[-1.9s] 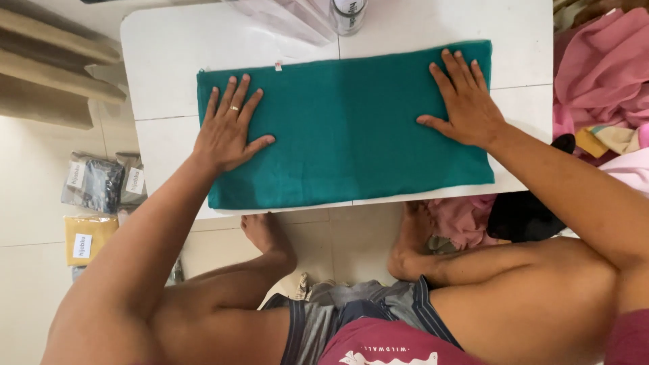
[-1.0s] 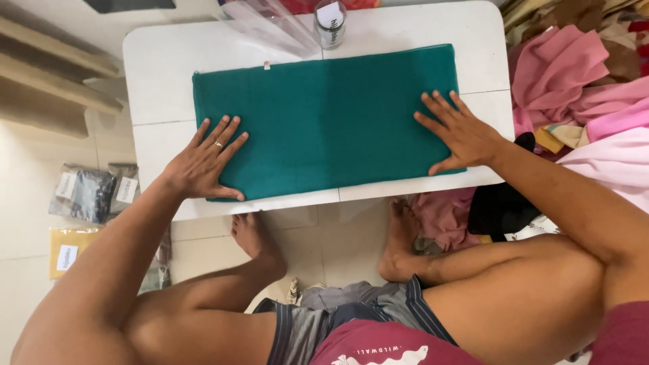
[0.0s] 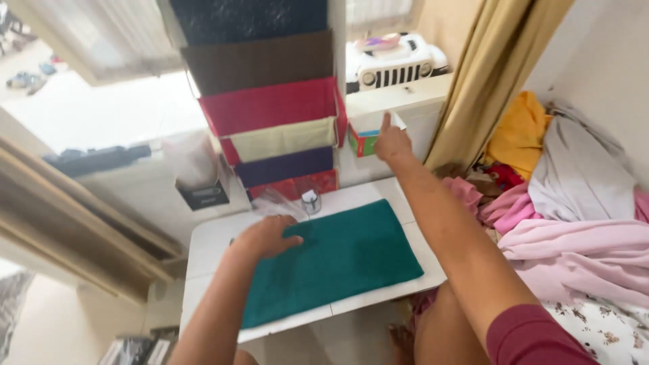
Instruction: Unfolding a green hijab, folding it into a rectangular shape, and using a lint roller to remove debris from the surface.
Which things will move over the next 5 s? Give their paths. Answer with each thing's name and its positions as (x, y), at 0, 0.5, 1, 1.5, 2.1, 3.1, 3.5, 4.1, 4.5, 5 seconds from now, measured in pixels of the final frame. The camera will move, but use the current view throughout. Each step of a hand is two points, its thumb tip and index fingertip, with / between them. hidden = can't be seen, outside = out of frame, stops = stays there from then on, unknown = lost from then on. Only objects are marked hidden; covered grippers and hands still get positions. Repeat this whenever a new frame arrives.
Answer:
blue lint roller: (412, 198) (405, 251) (398, 202) (417, 275) (394, 220) (339, 235) stops
clear plastic bag: (276, 204) (276, 204) (276, 204) (276, 204) (276, 204) (253, 239) (257, 224) (271, 219) (275, 221) (280, 218)
clear glass jar with labels: (311, 202) (311, 202) (311, 202) (311, 202) (311, 202) hidden hidden hidden hidden (333, 203)
left hand: (300, 242)/(294, 226) (326, 272)/(315, 249) (332, 273)/(319, 248) (327, 297)/(320, 273) (310, 291)/(300, 278) (245, 232)/(247, 226) (236, 225)/(238, 215) (247, 232)/(245, 221) (250, 231)/(251, 226) (249, 231)/(249, 225)
right hand: (381, 143)/(390, 116) (418, 254)/(420, 242) (408, 209)/(407, 198) (423, 283)/(425, 272) (391, 247)/(400, 221) (278, 221)/(269, 201) (287, 216)/(281, 201) (289, 209)/(280, 200) (287, 215)/(277, 196) (314, 211)/(329, 193)

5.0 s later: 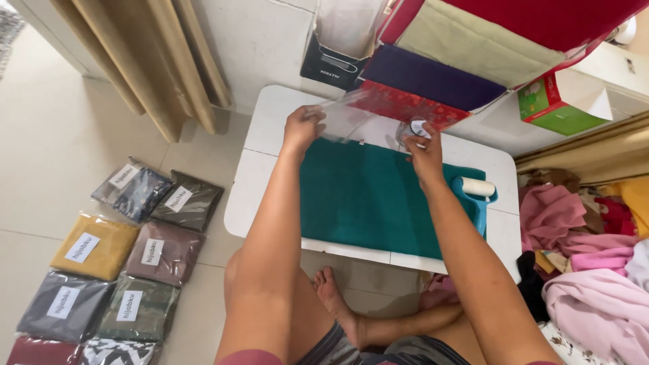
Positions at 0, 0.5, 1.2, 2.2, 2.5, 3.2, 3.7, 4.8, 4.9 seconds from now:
blue lint roller: (476, 196) (476, 196) (476, 196) (475, 193) (464, 212) (473, 260) (488, 206) (480, 244) (485, 242)
clear plastic bag: (355, 120) (308, 120) (264, 115) (269, 116) stops
clear glass jar with labels: (415, 134) (410, 138) (300, 108) stops
left hand: (322, 117)/(322, 110) (296, 112)/(295, 112) (270, 123)/(229, 118) (304, 196)/(312, 173) (298, 195)/(308, 171) (297, 203)/(310, 172) (299, 203)/(312, 170) (276, 215)/(292, 185) (276, 213)/(291, 184)
right hand: (404, 135)/(425, 123) (397, 138)/(420, 127) (292, 115)/(307, 94) (464, 215)/(469, 201) (464, 224)/(466, 213) (472, 274)/(474, 263) (473, 221)/(480, 209) (495, 255)/(480, 234) (500, 256)/(486, 234)

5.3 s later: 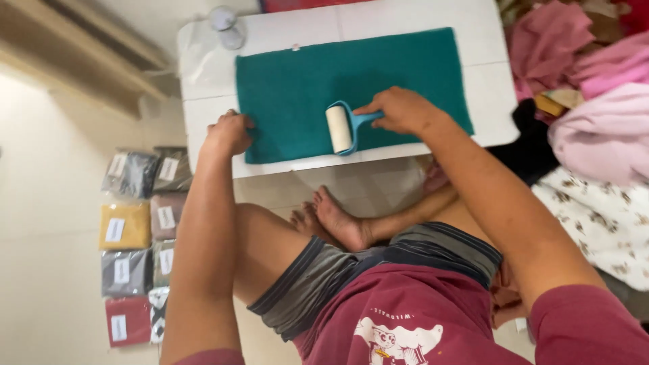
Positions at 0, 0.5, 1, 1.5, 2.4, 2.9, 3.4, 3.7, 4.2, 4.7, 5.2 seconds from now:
blue lint roller: (344, 127) (274, 141) (266, 136) (449, 108) (301, 94) (261, 117) (329, 101) (447, 82) (447, 98) (442, 78) (440, 92)
left hand: (246, 140)/(251, 127) (229, 136)/(236, 120) (245, 149)/(247, 118) (240, 148)/(245, 119) (235, 101)/(231, 77) (215, 115)/(222, 101) (243, 128)/(258, 98) (236, 121)/(256, 101) (230, 120)/(240, 97) stops
right hand: (375, 127)/(357, 115) (304, 143)/(284, 132) (301, 142)/(280, 127) (486, 115)/(470, 96) (329, 91)/(312, 78) (288, 110)/(268, 103) (368, 99)/(344, 87) (491, 78)/(462, 69) (470, 92)/(475, 83) (465, 63)/(475, 65) (458, 77)/(478, 87)

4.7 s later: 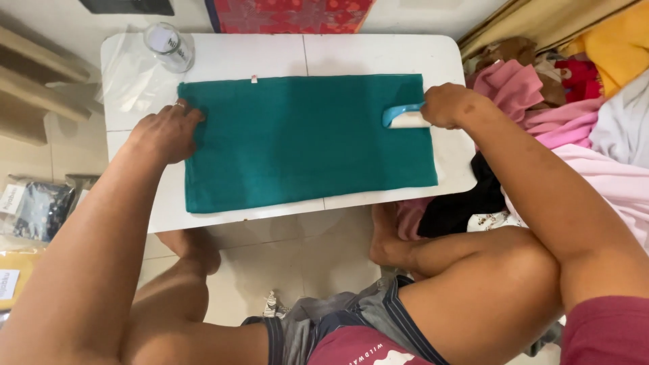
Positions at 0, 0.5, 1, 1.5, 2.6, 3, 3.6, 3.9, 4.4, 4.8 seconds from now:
blue lint roller: (406, 117) (405, 130) (348, 85) (417, 102) (197, 113) (200, 107) (219, 119) (188, 144) (208, 142) (312, 134)
left hand: (191, 142)/(196, 120) (188, 144)/(195, 120) (194, 144)/(191, 121) (190, 155)/(200, 113) (162, 136)/(162, 90) (150, 136)/(163, 120) (155, 133)/(172, 129) (164, 129)/(171, 121) (162, 141)/(175, 127) (198, 170)/(197, 133)
right hand: (427, 105)/(435, 107) (421, 118)/(439, 129) (380, 94)/(368, 71) (457, 106)/(433, 90) (225, 100)/(204, 91) (231, 101)/(209, 90) (246, 113)/(224, 103) (228, 143)/(203, 131) (248, 144)/(220, 132) (351, 140)/(327, 127)

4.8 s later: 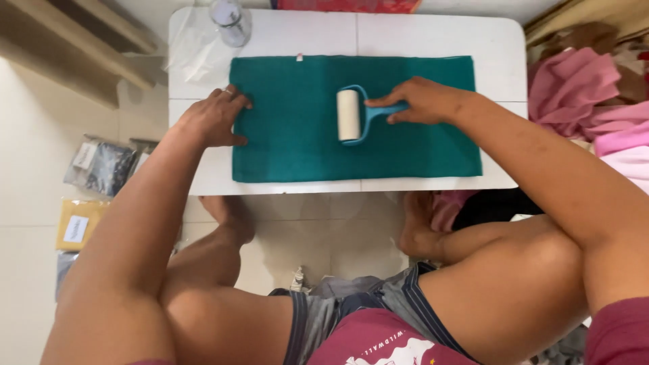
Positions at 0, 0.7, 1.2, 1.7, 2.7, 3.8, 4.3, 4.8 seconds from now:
blue lint roller: (354, 115) (424, 118) (473, 118) (360, 131) (404, 137) (350, 149) (256, 152) (443, 138)
left hand: (243, 143)/(245, 109) (239, 144)/(242, 106) (243, 144)/(245, 108) (246, 144)/(246, 121) (250, 161)/(260, 154) (238, 147)/(242, 144) (232, 136)/(242, 122) (248, 149)/(249, 134)
right hand: (393, 123)/(370, 108) (460, 124)/(440, 109) (517, 129)/(493, 114) (392, 139)/(373, 121) (441, 146)/(420, 126) (381, 155)/(361, 143) (292, 159)/(267, 143) (479, 145)/(457, 132)

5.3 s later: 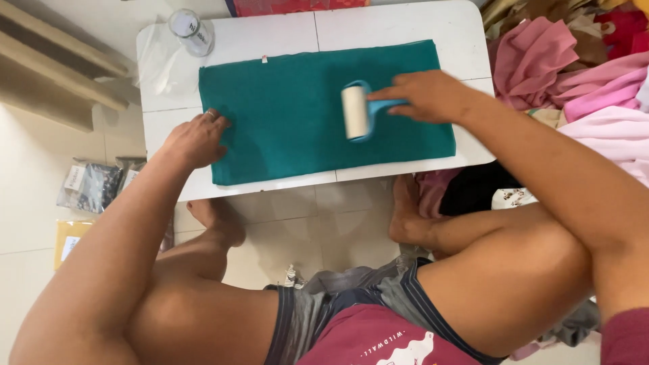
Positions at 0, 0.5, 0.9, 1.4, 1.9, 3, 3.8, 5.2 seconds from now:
blue lint roller: (359, 111) (380, 105) (432, 101) (263, 128) (240, 129) (379, 80) (218, 97) outside
left hand: (219, 149)/(223, 124) (220, 151)/(221, 128) (215, 149)/(218, 127) (184, 128)/(186, 116) (194, 142)/(200, 116) (198, 127)/(200, 121) (201, 146)/(205, 124) (209, 98)/(214, 88)
right hand: (394, 110)/(370, 96) (424, 109)/(393, 92) (473, 105)/(444, 90) (294, 125)/(269, 117) (280, 128)/(250, 116) (419, 77)/(391, 65) (255, 96)/(225, 83) outside

